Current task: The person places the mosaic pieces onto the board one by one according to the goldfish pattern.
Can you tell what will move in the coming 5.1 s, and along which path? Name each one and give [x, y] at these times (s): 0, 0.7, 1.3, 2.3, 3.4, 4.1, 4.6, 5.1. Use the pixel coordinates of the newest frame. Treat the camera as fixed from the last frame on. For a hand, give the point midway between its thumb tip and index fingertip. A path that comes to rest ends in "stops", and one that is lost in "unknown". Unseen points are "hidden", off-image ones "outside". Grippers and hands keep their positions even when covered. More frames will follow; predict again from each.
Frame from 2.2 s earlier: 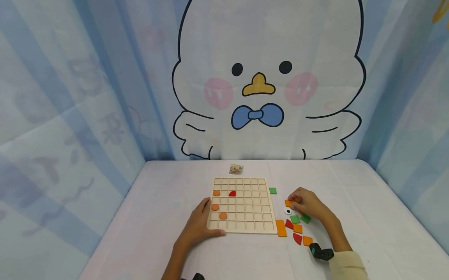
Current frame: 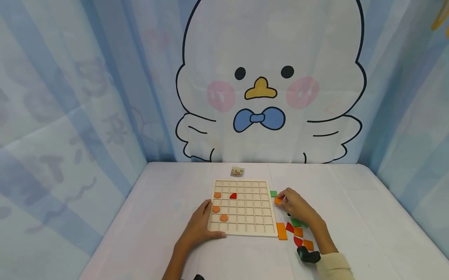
orange square tile: [279, 201] [258, 201] [241, 203] [233, 201] stops
right hand: [278, 200] [258, 201] [241, 202] [234, 201] [235, 201] [243, 198] [256, 195] [271, 195]

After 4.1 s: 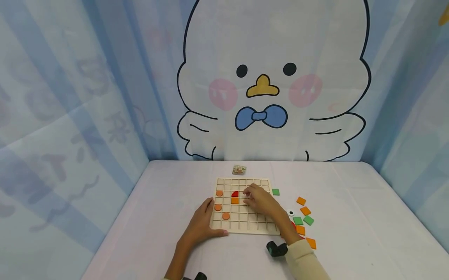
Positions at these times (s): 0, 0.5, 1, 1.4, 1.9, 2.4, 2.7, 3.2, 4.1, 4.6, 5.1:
orange square tile: [301, 201] [301, 201] [301, 201] [301, 201] [301, 201] [300, 201] [301, 200] [300, 199] [274, 197] [253, 202] [239, 206]
right hand: [245, 197] [258, 194] [273, 194] [284, 197] [297, 200] [300, 201] [301, 201] [300, 201] [274, 196] [254, 201] [240, 206]

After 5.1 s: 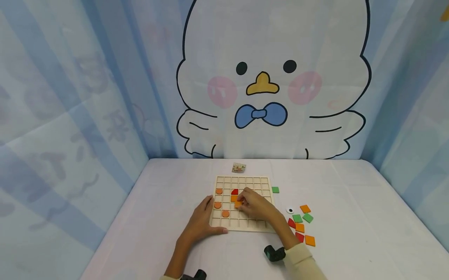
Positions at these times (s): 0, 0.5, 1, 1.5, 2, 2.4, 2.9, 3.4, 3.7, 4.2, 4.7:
right hand: [239, 204] [237, 206] [237, 206] [237, 205] [239, 205] [242, 200] [243, 199] [243, 197] [247, 196] [263, 196] [280, 203]

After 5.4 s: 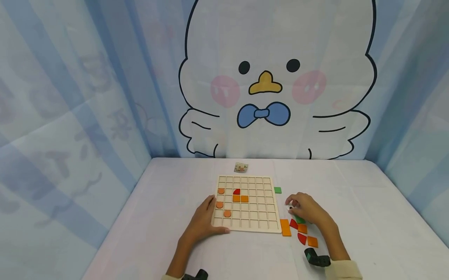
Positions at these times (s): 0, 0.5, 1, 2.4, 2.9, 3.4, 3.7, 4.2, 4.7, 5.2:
white round eye tile: [291, 208] [288, 208] [287, 210] [261, 204] [242, 207] [236, 206] stops
right hand: [288, 208] [287, 207] [286, 208] [262, 204] [245, 207] [239, 206] stops

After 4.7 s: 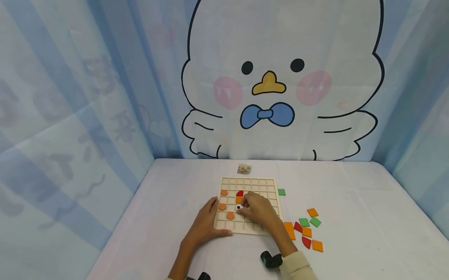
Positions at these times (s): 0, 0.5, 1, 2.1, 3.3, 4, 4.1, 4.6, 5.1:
red quarter-circle tile: [298, 227] [298, 227] hidden [299, 225] [296, 215] [295, 214] [295, 214] [292, 210] [279, 207]
right hand: [241, 208] [243, 207] [259, 207] [295, 226] [294, 214] [294, 217] [294, 216] [291, 212] [279, 209]

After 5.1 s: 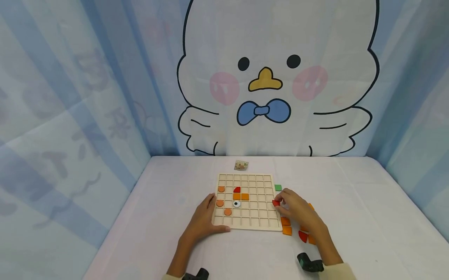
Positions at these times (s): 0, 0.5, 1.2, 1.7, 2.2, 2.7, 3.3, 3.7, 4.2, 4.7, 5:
red quarter-circle tile: [276, 203] [261, 203] [248, 204] [241, 206] [240, 211] [238, 212] stops
right hand: [276, 204] [261, 204] [248, 205] [242, 207] [240, 211] [238, 212] [236, 212] [236, 212] [238, 211] [255, 206] [267, 207]

